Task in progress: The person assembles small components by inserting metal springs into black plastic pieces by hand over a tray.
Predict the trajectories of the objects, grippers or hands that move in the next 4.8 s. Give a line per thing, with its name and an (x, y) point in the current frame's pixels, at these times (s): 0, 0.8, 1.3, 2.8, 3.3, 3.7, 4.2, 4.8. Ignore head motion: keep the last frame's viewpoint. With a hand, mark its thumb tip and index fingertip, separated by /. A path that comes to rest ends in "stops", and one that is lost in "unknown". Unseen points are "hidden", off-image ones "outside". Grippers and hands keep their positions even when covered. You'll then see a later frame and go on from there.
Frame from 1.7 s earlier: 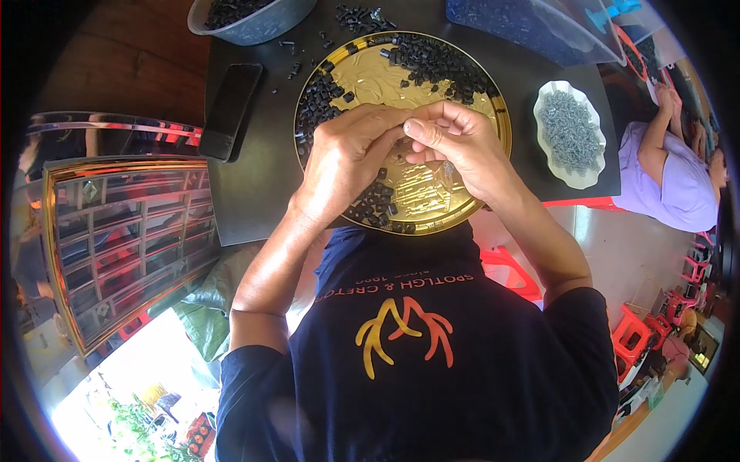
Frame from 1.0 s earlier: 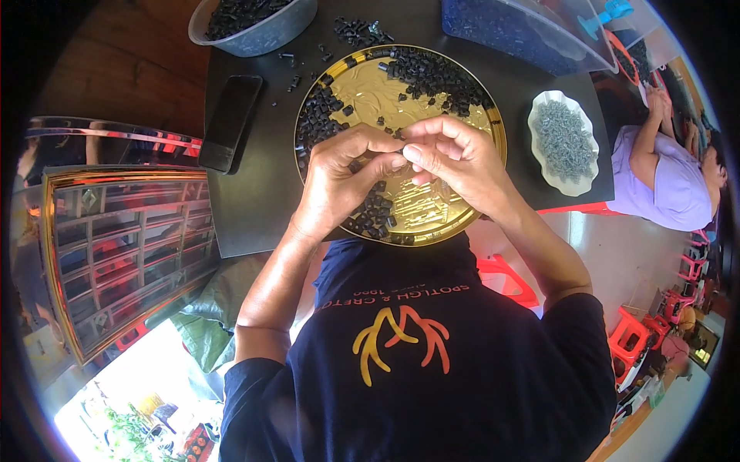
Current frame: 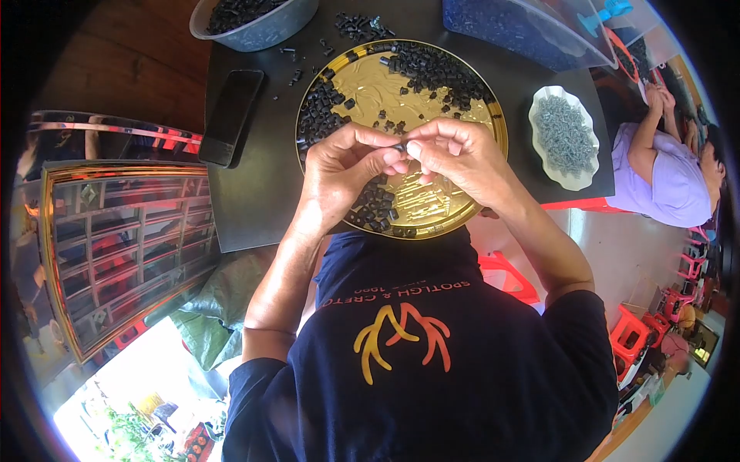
black plastic cylindrical housing: (399, 148) (405, 155) (408, 139) (402, 130) (396, 125) (398, 126) (399, 131) (401, 137)
small black plastic cap: (406, 144) (412, 155) (415, 138) (410, 129) (422, 115) (407, 123) (407, 129) (408, 137)
left hand: (395, 152)/(396, 141) (401, 160)/(405, 150) (401, 145)/(403, 133) (393, 134)/(403, 128) (388, 131)/(395, 119) (394, 133)/(394, 121) (393, 138)/(395, 127) (393, 140)/(396, 130)
right hand: (414, 148)/(406, 143) (420, 156)/(421, 159) (426, 139)/(415, 143) (422, 138)/(413, 114) (433, 120)/(421, 111) (420, 123)/(406, 120) (415, 133)/(406, 126) (418, 142)/(412, 138)

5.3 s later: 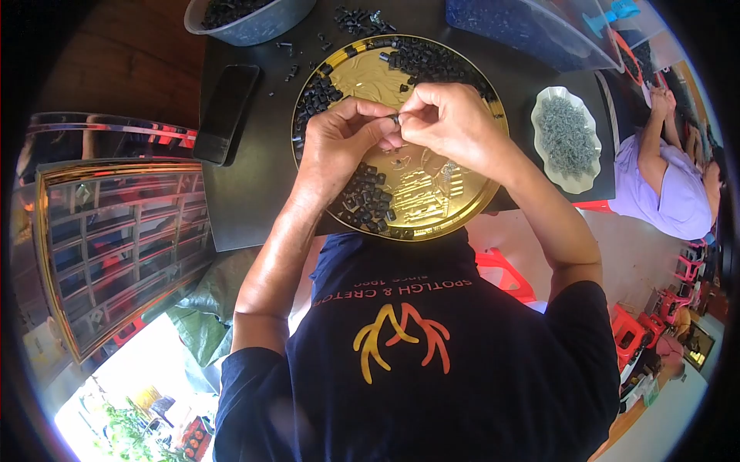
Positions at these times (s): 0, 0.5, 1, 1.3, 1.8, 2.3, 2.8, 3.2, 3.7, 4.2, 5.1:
black plastic cylindrical housing: (393, 119) (398, 136) (400, 138) (404, 140) (405, 141) (406, 148) (410, 150) (415, 151) stops
small black plastic cap: (407, 138) (407, 138) (407, 138) (409, 140) (411, 143) (413, 147) (417, 151) (419, 152) (421, 153) (423, 149) hidden
left hand: (388, 124)/(391, 114) (391, 144)/(394, 131) (395, 144)/(396, 133) (401, 145)/(402, 136) (394, 150)/(398, 134) (397, 158)/(399, 141) (403, 158)/(408, 145) (407, 163)/(407, 152) (404, 156)/(410, 144) (407, 154)/(413, 142) (409, 161)/(410, 147)
right hand: (404, 129)/(411, 121) (411, 143)/(415, 135) (414, 141)/(413, 143) (419, 145)/(421, 139) (420, 143)/(415, 147) (423, 150)/(416, 153) (425, 154)/(425, 156) (426, 153)/(429, 152) (429, 153)/(424, 155) (434, 153)/(435, 153) (433, 154)/(431, 156)

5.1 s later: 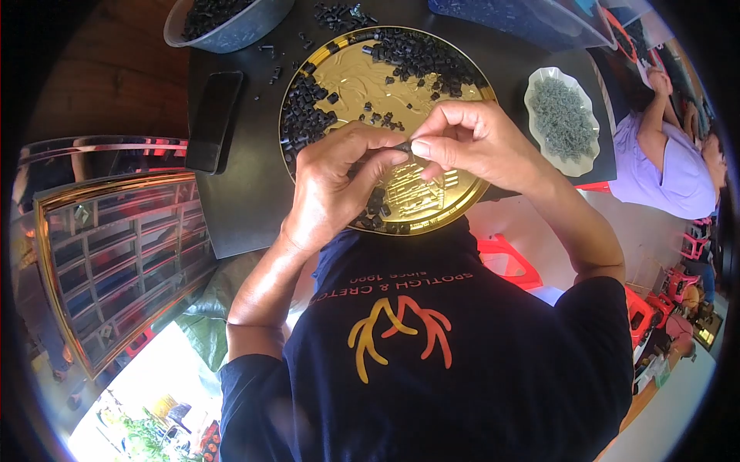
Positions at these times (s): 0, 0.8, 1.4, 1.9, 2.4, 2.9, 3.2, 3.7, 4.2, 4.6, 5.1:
black plastic cylindrical housing: (405, 147) (403, 148) (416, 153) (414, 148) (398, 148) (332, 151) (327, 156) (317, 171) (321, 160) (343, 139) (352, 131)
small black plastic cap: hidden hidden hidden hidden hidden hidden hidden hidden (382, 114) (368, 106) (362, 123)
left hand: (395, 156)/(395, 142) (399, 160)/(396, 146) (410, 164)/(413, 144) (411, 156)/(412, 139) (393, 160)/(391, 142) (335, 165)/(327, 146) (329, 169)/(322, 148) (323, 183)/(320, 162) (324, 170)/(317, 153) (345, 149)/(338, 133) (355, 143)/(348, 128)
right hand: (419, 147)/(418, 149) (419, 147)/(411, 149) (438, 146)/(414, 156) (436, 144)/(396, 153) (424, 139)/(414, 142) (466, 115)/(461, 103) (464, 146)/(460, 141) (407, 118)/(403, 109) (392, 114)/(385, 102) (380, 114)/(365, 102) (372, 127)/(361, 118)

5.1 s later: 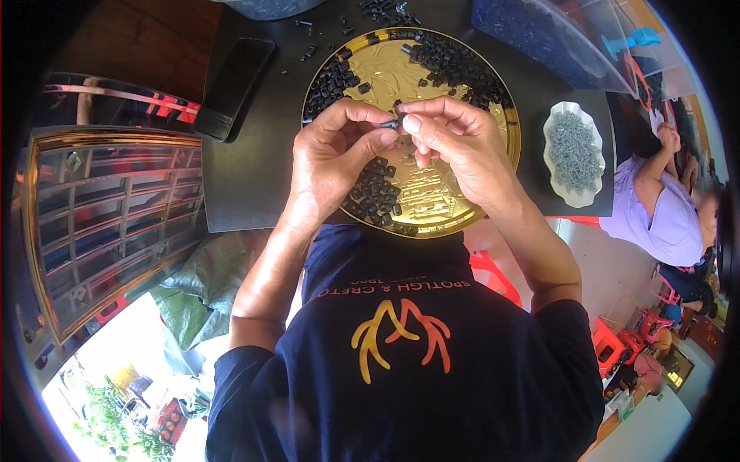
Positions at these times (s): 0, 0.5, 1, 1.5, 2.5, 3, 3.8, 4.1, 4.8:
black plastic cylindrical housing: (390, 124) (388, 122) (397, 127) (398, 128) (417, 142) (427, 144) (416, 135) (423, 135) (424, 138)
small black plastic cap: (401, 118) (406, 119) (405, 125) (406, 128) (424, 143) (435, 146) (442, 132) (433, 135) (433, 137)
left hand: (390, 136)/(386, 120) (385, 134)/(384, 117) (392, 137)/(393, 120) (391, 136)/(392, 120) (410, 149)/(413, 134) (420, 154)/(426, 131) (416, 147)/(416, 128) stops
right hand: (411, 125)/(400, 113) (417, 124)/(405, 115) (413, 129)/(405, 121) (414, 131)/(405, 125) (438, 141)/(422, 140) (448, 143)/(403, 136) (450, 142)/(443, 123) (444, 147)/(436, 125) (443, 142)/(434, 128)

